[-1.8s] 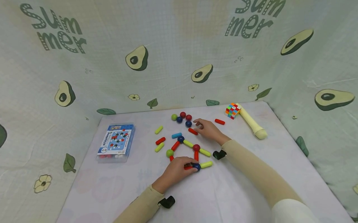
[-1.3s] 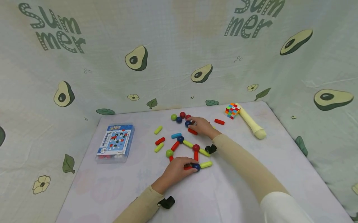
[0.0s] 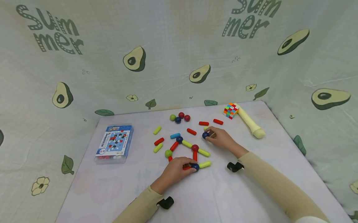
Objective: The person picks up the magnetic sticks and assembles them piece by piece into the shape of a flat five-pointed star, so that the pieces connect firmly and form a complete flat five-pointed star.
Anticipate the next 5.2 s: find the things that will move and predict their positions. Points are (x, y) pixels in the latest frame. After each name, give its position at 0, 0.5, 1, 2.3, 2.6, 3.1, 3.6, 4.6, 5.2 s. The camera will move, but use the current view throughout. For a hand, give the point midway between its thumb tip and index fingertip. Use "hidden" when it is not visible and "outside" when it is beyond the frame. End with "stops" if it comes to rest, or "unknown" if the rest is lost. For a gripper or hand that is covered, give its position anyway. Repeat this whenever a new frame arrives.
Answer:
dark blue magnetic ball: (205, 135) (213, 152) (213, 155) (211, 158) (211, 158) (211, 157) (212, 157) (212, 159) (214, 161)
left hand: (198, 169) (198, 170) (198, 169) (198, 168) (199, 168) (209, 166) (208, 165) (197, 168) (198, 171)
right hand: (207, 136) (216, 155) (215, 157) (211, 161) (210, 162) (213, 161) (214, 160) (208, 153) (198, 150)

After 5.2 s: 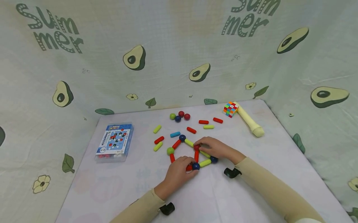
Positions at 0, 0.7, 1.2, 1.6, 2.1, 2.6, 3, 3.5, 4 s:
dark blue magnetic ball: (214, 159) (201, 177) (195, 178) stops
lime green magnetic stick: (209, 127) (209, 127) (209, 127) (209, 127) (209, 127) (210, 138) (209, 152) (206, 154) (206, 154)
left hand: (198, 169) (185, 168) (191, 162) (198, 159) stops
right hand: (198, 149) (202, 158) (198, 158) (209, 138) (210, 128) (211, 140) (211, 154) (208, 156) (207, 153)

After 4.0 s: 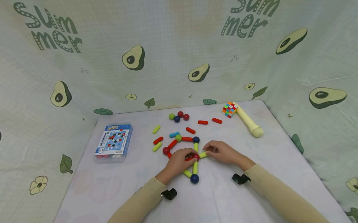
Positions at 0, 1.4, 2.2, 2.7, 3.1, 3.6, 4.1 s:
red magnetic stick: (202, 122) (203, 126) (206, 143) stops
right hand: (207, 154) (205, 128) (209, 146) (207, 147) (207, 146) (204, 134) (195, 121)

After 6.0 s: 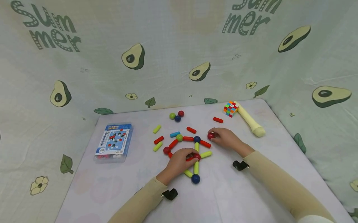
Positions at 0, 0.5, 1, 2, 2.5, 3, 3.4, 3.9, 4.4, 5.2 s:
magnetic stick-and-ball frame: (185, 150) (185, 149) (184, 149) (184, 149) (184, 149) (184, 149) (184, 149) (185, 150) (192, 148) (189, 147)
lime green magnetic stick: (206, 154) (206, 154) (206, 154) (206, 153) (205, 152) (205, 152) (205, 152) (206, 156) (201, 168) (191, 169)
red magnetic stick: (205, 144) (205, 144) (205, 144) (205, 144) (205, 144) (205, 144) (205, 144) (208, 148) (210, 162) (202, 166)
red magnetic ball: (210, 135) (216, 146) (213, 146) (213, 147) (213, 148) (212, 148) (213, 150) (215, 153) (211, 174) (199, 177)
left hand: (200, 159) (199, 159) (200, 159) (209, 156) (208, 155) (199, 158) (198, 160) (199, 160) (195, 164) (187, 163)
right hand: (212, 138) (217, 148) (214, 149) (214, 150) (214, 150) (211, 146) (199, 139) (200, 142) (209, 155) (205, 159)

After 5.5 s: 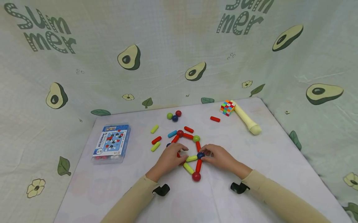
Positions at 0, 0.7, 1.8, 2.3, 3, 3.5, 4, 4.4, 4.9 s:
red magnetic stick: (215, 119) (215, 119) (215, 119) (214, 125) (207, 143) stops
left hand: (189, 156) (199, 142) (199, 142) (199, 142) (199, 142) (199, 141) (199, 142) (199, 142) (201, 151)
right hand: (202, 158) (203, 158) (219, 120) (217, 127) (209, 145) stops

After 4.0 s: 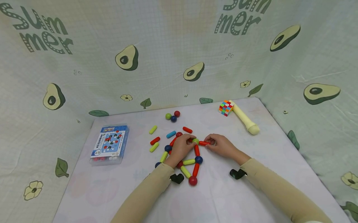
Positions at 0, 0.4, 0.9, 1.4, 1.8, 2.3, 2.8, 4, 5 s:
red magnetic stick: (187, 129) (187, 129) (187, 129) (187, 129) (187, 129) (188, 130) (202, 130) (208, 156) (208, 155)
left hand: (198, 142) (198, 142) (199, 152) (201, 160) stops
right hand: (207, 146) (207, 146) (207, 144) (205, 139) (196, 132) (189, 132) (205, 132) (213, 156) (210, 148)

